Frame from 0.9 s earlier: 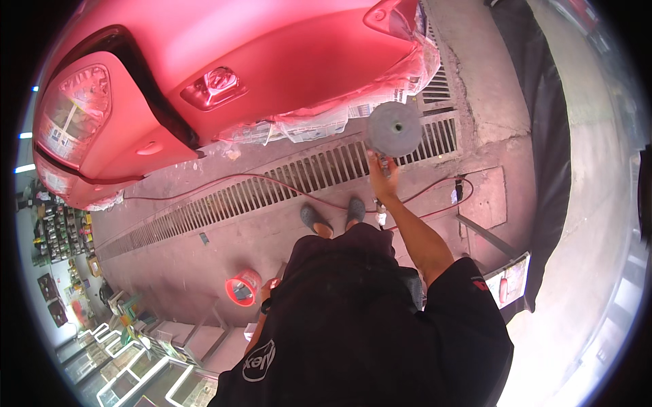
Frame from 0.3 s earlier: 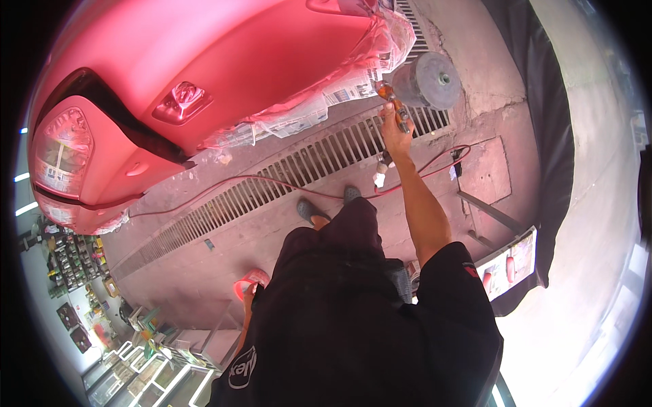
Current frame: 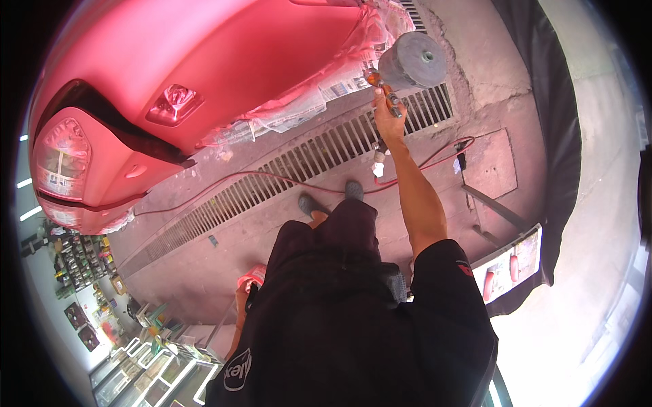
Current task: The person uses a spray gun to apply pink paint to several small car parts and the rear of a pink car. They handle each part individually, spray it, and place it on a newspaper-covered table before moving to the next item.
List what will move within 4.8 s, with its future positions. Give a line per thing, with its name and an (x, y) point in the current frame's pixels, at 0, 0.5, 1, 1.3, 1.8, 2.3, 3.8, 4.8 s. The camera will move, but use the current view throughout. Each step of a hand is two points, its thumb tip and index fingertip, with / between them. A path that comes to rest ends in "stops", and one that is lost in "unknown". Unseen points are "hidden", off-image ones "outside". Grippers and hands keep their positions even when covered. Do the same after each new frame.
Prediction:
orange spray gun with grey paint cup: (394, 74) (399, 76) (408, 66) (388, 74) (406, 74) (408, 79) (276, 172) (148, 225)
left hand: (256, 283)/(253, 277) (258, 284)/(255, 282) (256, 285)/(253, 284) (251, 286)/(248, 285) (245, 284)/(243, 280) (252, 284)/(248, 281) (229, 266)/(232, 260) (122, 362)/(117, 355)
right hand: (377, 92)/(374, 94) (379, 92)/(379, 92) (391, 78)/(384, 81) (376, 93)/(376, 97) (388, 84)/(389, 81) (388, 86)/(390, 82) (284, 193)/(282, 188) (155, 237)/(159, 233)

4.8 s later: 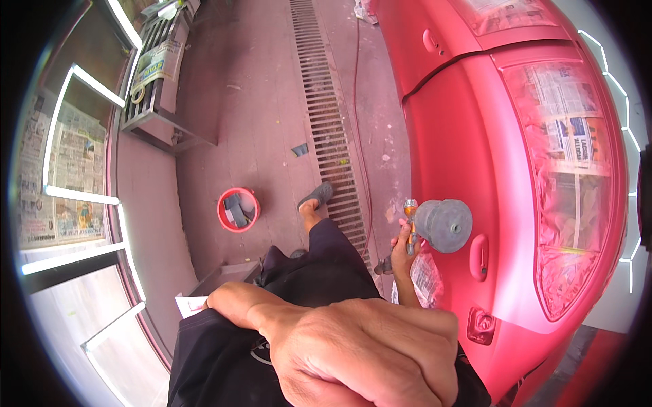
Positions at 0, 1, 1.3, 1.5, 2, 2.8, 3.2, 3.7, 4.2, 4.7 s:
orange spray gun with grey paint cup: (427, 225) (488, 83) (495, 54) (497, 55) (497, 57) (497, 54) (499, 55) (499, 61) (499, 55) (503, 57)
left hand: outside (396, 17)/(401, 39) (344, 25)/(339, 32) (332, 23)/(326, 30) (327, 28)/(321, 34) (327, 33)/(321, 38) stops
right hand: (407, 225)/(403, 221) (468, 66)/(461, 69) (478, 40)/(469, 46) (481, 40)/(472, 48) (480, 42)/(471, 51) (479, 39)/(472, 48) (480, 40)/(475, 50) (481, 45)/(477, 56) stops

